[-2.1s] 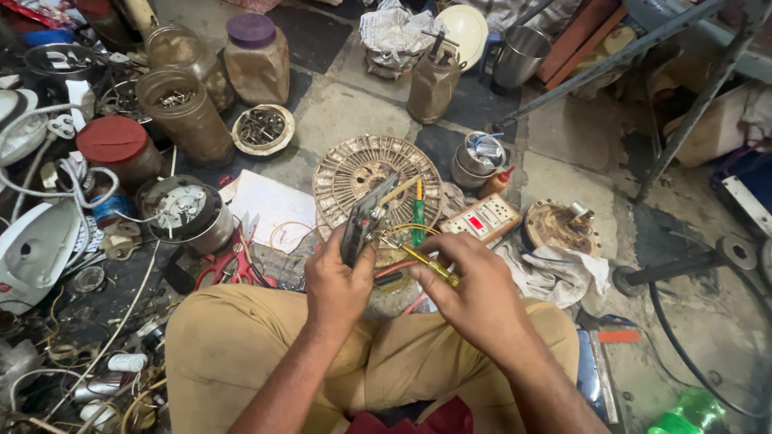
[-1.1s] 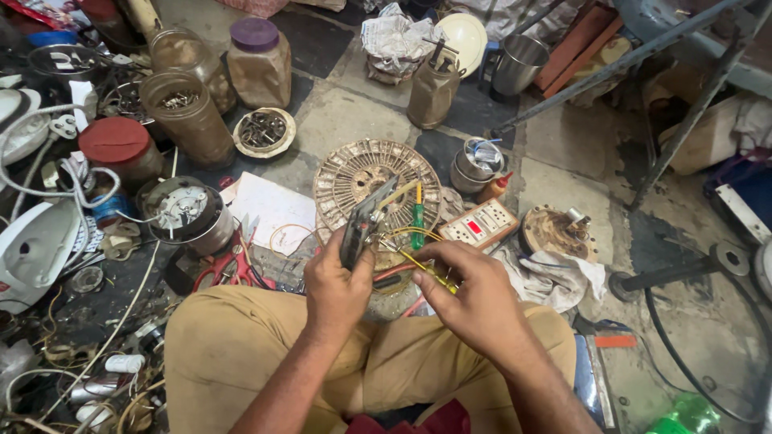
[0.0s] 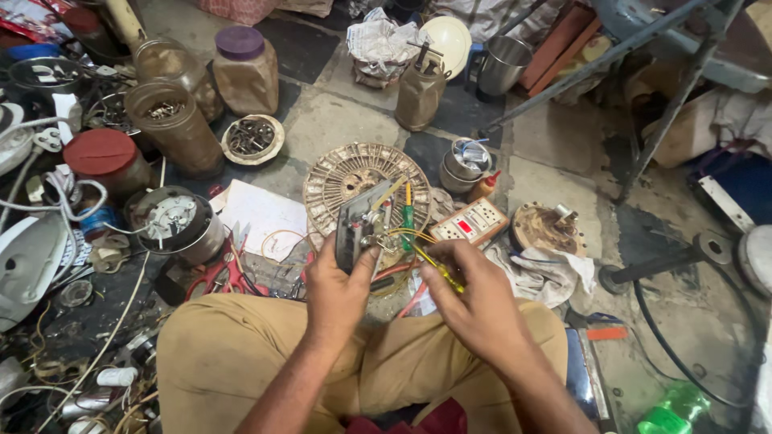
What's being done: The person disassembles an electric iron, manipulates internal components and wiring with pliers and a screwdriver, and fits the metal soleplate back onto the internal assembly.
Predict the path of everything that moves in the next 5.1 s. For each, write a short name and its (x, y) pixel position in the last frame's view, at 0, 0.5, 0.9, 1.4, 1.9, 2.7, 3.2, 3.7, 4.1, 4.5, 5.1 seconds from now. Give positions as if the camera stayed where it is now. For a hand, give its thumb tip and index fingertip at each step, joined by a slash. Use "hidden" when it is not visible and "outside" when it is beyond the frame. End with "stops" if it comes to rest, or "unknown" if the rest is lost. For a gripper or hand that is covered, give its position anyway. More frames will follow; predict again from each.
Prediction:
metal iron soleplate assembly: (359, 225) (366, 234) (369, 234) (374, 234) (374, 232) (371, 234) (395, 281) (386, 276) (384, 275) (381, 276) (382, 284)
yellow tester screwdriver: (439, 269) (428, 266) (426, 261) (425, 257) (431, 240) (426, 259) (431, 222) (440, 241) (437, 242) (439, 243) (454, 255)
left hand: (372, 248)/(361, 236) (379, 257)/(370, 242) (381, 256)/(369, 243) (383, 258)/(373, 241) (380, 256)/(365, 234) (380, 258)/(366, 239) (375, 254)/(388, 253) (356, 254)/(370, 249) (354, 256)/(364, 254) (354, 256)/(374, 256) (362, 258)/(400, 264)
right hand: (426, 272)/(434, 252) (406, 266)/(415, 245) (406, 253)/(415, 255) (403, 252)/(418, 253) (413, 241)/(405, 268) (399, 259)/(415, 258) (414, 222)/(413, 243) (423, 246)/(414, 246) (421, 248)/(412, 252) (422, 247)/(416, 250) (429, 260)/(428, 260)

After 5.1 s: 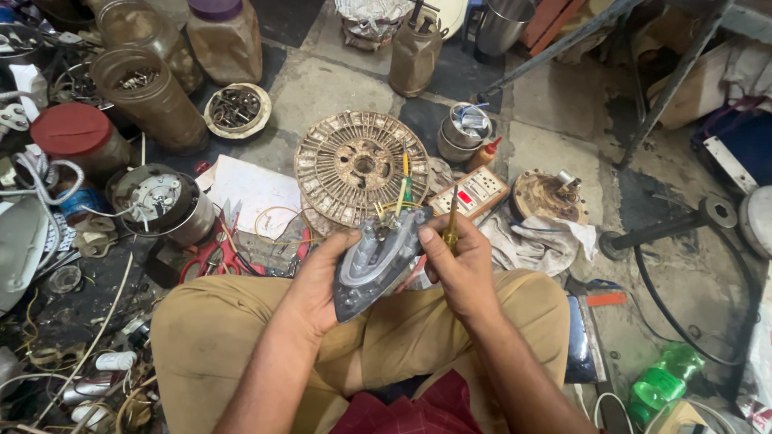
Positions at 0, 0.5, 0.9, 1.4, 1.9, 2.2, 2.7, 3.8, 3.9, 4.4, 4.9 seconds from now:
metal iron soleplate assembly: (378, 259) (383, 271) (381, 275) (372, 279) (361, 281) (359, 279) (359, 282) (381, 271) (385, 271) (400, 268) (406, 265)
yellow tester screwdriver: (451, 227) (442, 290) (427, 326) (415, 316) (404, 314) (402, 311) (399, 307) (406, 301) (406, 300) hidden hidden
left hand: (355, 233)/(395, 237) (373, 263)/(381, 225) (366, 282)/(385, 226) (355, 275)/(375, 228) (344, 274)/(371, 231) (343, 274)/(370, 229) (346, 270)/(377, 259) (369, 266)/(367, 224) (372, 264)/(366, 230) (381, 250)/(376, 242) (386, 253)/(389, 232)
right hand: (425, 232)/(425, 233) (401, 312)/(415, 280) (379, 345)/(398, 314) (370, 337)/(387, 301) (360, 336)/(373, 299) (361, 329)/(376, 290) (357, 326)/(372, 286) (411, 272)/(392, 264) (414, 271)/(391, 260) (424, 272)/(397, 242) (427, 269)/(394, 245)

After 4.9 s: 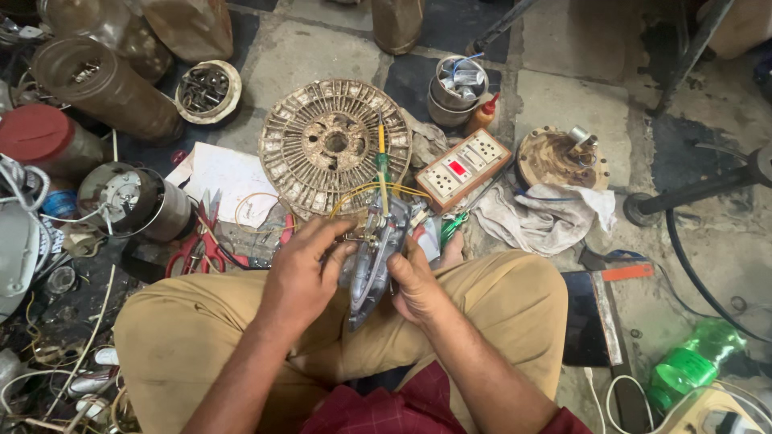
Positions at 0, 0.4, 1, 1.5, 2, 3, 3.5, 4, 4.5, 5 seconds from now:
metal iron soleplate assembly: (378, 256) (375, 258) (377, 256) (375, 255) (375, 255) (374, 254) (371, 254) (354, 244) (322, 232) (315, 238)
yellow tester screwdriver: hidden hidden hidden hidden hidden hidden hidden (385, 295) (411, 213) (348, 211)
left hand: (349, 245)/(352, 222) (343, 235)/(334, 250) (341, 241)/(341, 223) (346, 229)/(338, 228) (347, 227)/(337, 228) (343, 229)/(335, 227) (320, 226)/(333, 213) (342, 239)/(345, 222) (318, 221)/(320, 210) (315, 226)/(312, 212)
right hand: (398, 261)/(373, 227) (391, 264)/(369, 227) (394, 260)/(372, 225) (395, 259)/(371, 227) (405, 257)/(371, 228) (389, 264)/(372, 223) (389, 263)/(367, 223) (376, 251)/(367, 261) (406, 223)/(402, 199) (362, 216)/(348, 207)

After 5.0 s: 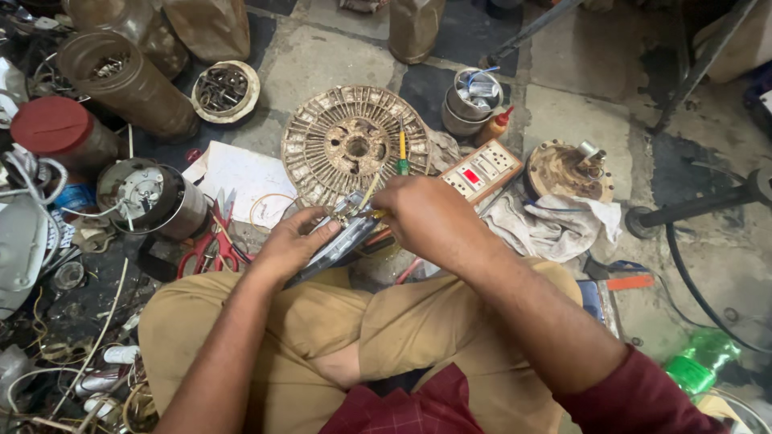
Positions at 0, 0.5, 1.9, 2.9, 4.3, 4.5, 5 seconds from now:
metal iron soleplate assembly: (334, 239) (337, 234) (340, 229) (336, 232) (344, 246) (351, 251) (363, 267)
yellow tester screwdriver: (376, 213) (402, 191) (372, 224) (354, 212) (434, 200) (429, 212) (415, 248)
left hand: (336, 227)/(331, 213) (332, 225)/(330, 214) (327, 218)/(331, 197) (312, 211)/(328, 204) (332, 228)/(347, 213) (342, 234)/(359, 223) (358, 242)/(375, 240)
right hand: (390, 218)/(377, 209) (405, 201)/(398, 181) (374, 239)/(377, 224) (367, 212)/(358, 210) (431, 205)/(424, 181) (424, 230)/(422, 196) (412, 260)/(399, 222)

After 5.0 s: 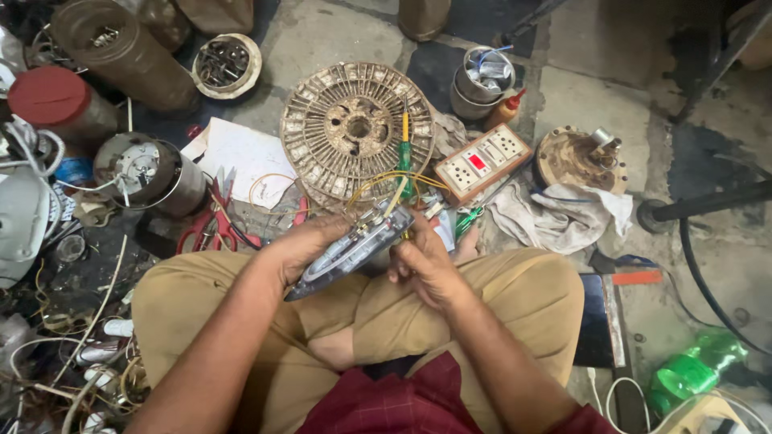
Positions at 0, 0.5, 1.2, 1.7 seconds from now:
metal iron soleplate assembly: (353, 251) (353, 251) (353, 244) (337, 156)
yellow tester screwdriver: (407, 235) hidden hidden (369, 275)
left hand: (351, 225)/(369, 224) (353, 229)/(373, 223) (348, 219)/(364, 216) (331, 130)/(324, 126)
right hand: (402, 247)/(394, 207) (399, 247)/(392, 207) (402, 244)/(392, 212) (366, 283)/(371, 270)

